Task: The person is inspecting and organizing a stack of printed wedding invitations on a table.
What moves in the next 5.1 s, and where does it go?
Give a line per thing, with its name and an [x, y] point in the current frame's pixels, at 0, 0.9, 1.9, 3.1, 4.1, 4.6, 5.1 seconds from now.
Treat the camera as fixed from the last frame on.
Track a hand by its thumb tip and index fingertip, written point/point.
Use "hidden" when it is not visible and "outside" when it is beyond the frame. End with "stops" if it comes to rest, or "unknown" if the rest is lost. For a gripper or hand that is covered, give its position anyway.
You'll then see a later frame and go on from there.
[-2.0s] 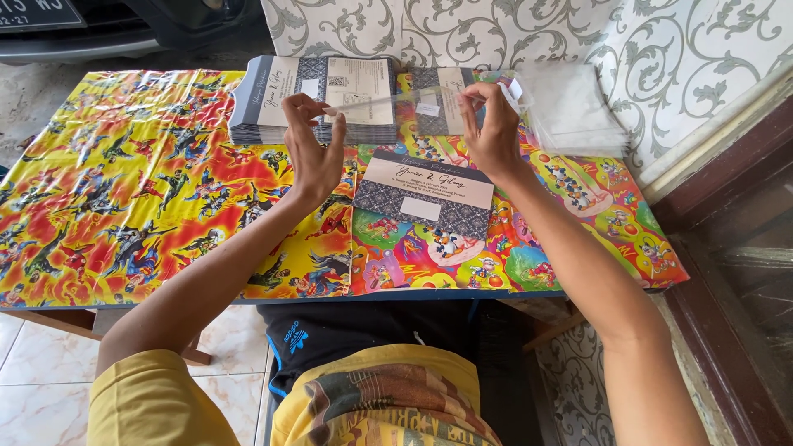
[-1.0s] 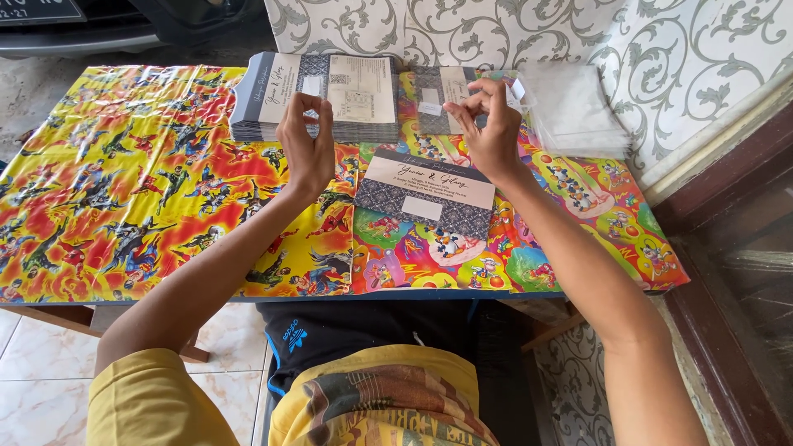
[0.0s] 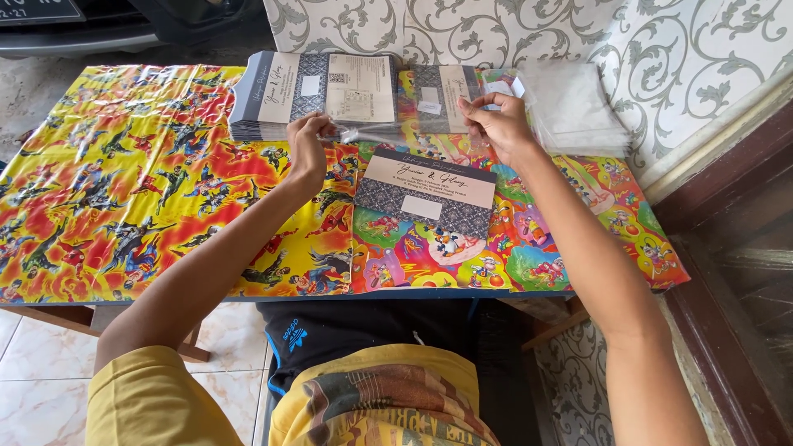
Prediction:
clear plastic sleeve: [403, 130] [355, 134] [365, 129] [380, 138] [391, 126] [390, 123] [388, 131]
left hand: [323, 119]/[328, 133] [281, 112]/[299, 118] [303, 109]/[319, 123] [340, 119]/[347, 130] [342, 139]/[350, 150] [339, 134]/[347, 136] [348, 133]/[341, 128]
right hand: [458, 100]/[471, 105] [413, 152]/[425, 155] [401, 174]/[427, 186] [388, 172]/[388, 141] [423, 129]/[431, 112] [436, 123]/[444, 108] [420, 139]/[436, 100]

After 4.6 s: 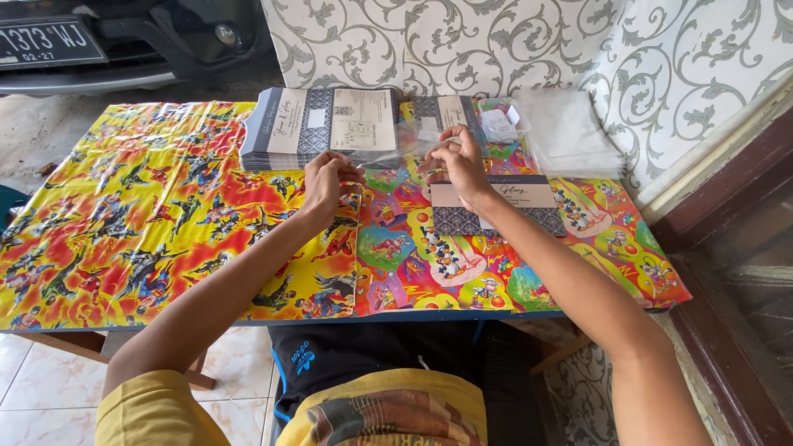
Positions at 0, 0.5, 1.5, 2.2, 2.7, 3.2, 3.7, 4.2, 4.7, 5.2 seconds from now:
left hand: [343, 163]/[350, 164] [351, 161]/[344, 157] [355, 171]/[336, 154] [366, 187]/[347, 145] [365, 189]/[354, 147] [368, 197]/[361, 156] [368, 188]/[359, 151] [370, 195]/[367, 151] [371, 197]/[375, 153] [372, 198]/[379, 153]
right hand: [434, 150]/[441, 136] [419, 165]/[434, 129] [426, 166]/[442, 127] [428, 141]/[450, 120] [420, 181]/[432, 132] [435, 169]/[438, 138] [428, 179]/[438, 134] [434, 179]/[441, 131] [435, 181]/[441, 124] [436, 188]/[438, 122]

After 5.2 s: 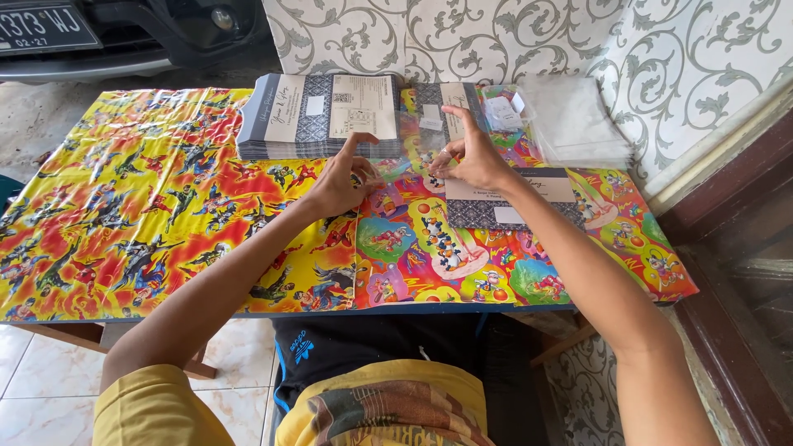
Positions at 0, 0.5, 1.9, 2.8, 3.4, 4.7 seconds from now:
navy and cream wedding invitation: [513, 199] [513, 199] [513, 199] [513, 199] [513, 199] [487, 205]
clear plastic sleeve: [403, 149] [404, 152] [402, 150] [397, 145] [390, 128] [384, 138]
left hand: [372, 189]/[379, 142] [370, 199]/[385, 144] [392, 186]/[388, 138] [378, 171]/[368, 134] [362, 152]/[361, 144] [388, 185]/[387, 156]
right hand: [438, 178]/[440, 110] [442, 178]/[428, 126] [420, 152]/[429, 128] [420, 152]/[428, 127] [477, 143]/[484, 141] [452, 165]/[449, 153]

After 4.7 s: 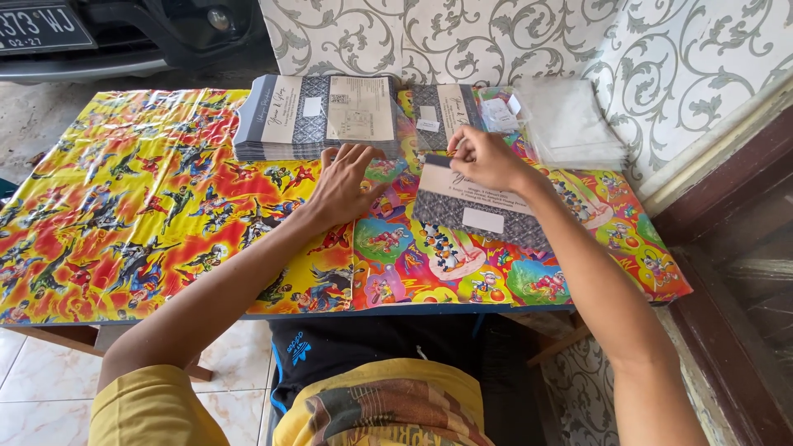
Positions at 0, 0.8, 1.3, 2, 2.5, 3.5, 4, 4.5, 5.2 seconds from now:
navy and cream wedding invitation: [486, 206] [487, 224] [490, 231] [441, 215] [445, 207] [440, 208] [434, 208] [431, 206] [426, 200]
left hand: [387, 186]/[385, 157] [376, 178]/[375, 174] [377, 178]/[376, 175] [377, 178]/[377, 175] [378, 179]/[377, 176] [378, 180]/[377, 177] [362, 164]/[354, 164] [356, 172]/[351, 157] [357, 170]/[353, 154]
right hand: [449, 166]/[447, 154] [467, 200]/[471, 184] [473, 204]/[476, 193] [441, 173]/[436, 167] [448, 166]/[443, 164] [447, 164]/[446, 170] [449, 174]/[444, 166] stops

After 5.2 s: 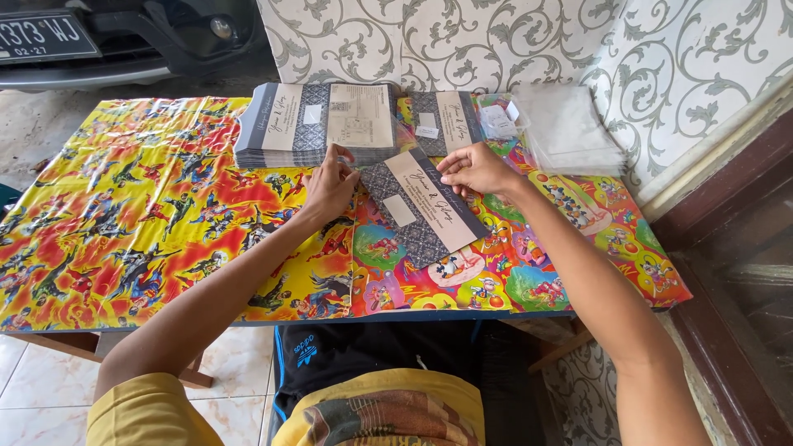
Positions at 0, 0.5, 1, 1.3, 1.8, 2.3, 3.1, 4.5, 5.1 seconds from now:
navy and cream wedding invitation: [424, 207] [423, 203] [421, 202] [423, 196] [418, 189] [419, 182] [422, 180] [419, 172] [419, 171]
clear plastic sleeve: [374, 150] [374, 150] [376, 151] [375, 147] [376, 147] [383, 152] [393, 154] [407, 157] [408, 160]
left hand: [355, 177]/[351, 161] [357, 177]/[352, 161] [355, 172]/[350, 158] [358, 176]/[344, 153] [355, 162]/[333, 150] [370, 161]/[361, 178] [368, 167]/[365, 178] [367, 163]/[371, 152] [369, 166]/[369, 157]
right hand: [444, 181]/[440, 170] [449, 176]/[450, 171] [445, 187]/[441, 170] [445, 180]/[440, 164] [443, 173]/[441, 160] [443, 164]/[442, 154] [442, 155]/[439, 147] [446, 149]/[443, 145] [450, 150]/[444, 149]

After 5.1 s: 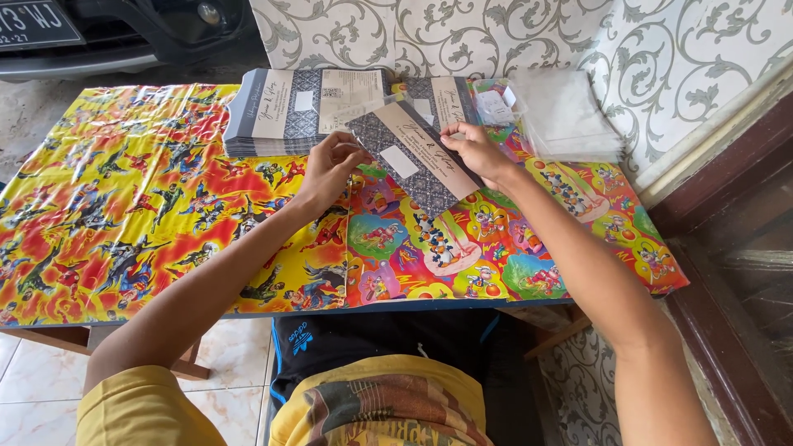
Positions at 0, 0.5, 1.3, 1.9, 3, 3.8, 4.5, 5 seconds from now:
navy and cream wedding invitation: [415, 159] [408, 163] [397, 162] [396, 159] [404, 155] [400, 158] [398, 165] [411, 161]
left hand: [363, 154]/[364, 144] [355, 151]/[352, 140] [353, 145]/[357, 148] [351, 142]/[360, 150] [360, 150]/[364, 149] [357, 152]/[361, 147] [356, 142]/[360, 136] [374, 164]/[377, 147]
right hand: [447, 137]/[440, 136] [437, 145]/[434, 141] [426, 151]/[427, 146] [428, 147]/[427, 142] [436, 140]/[434, 137] [434, 144]/[431, 139] [424, 146]/[424, 141] [430, 138]/[432, 144]

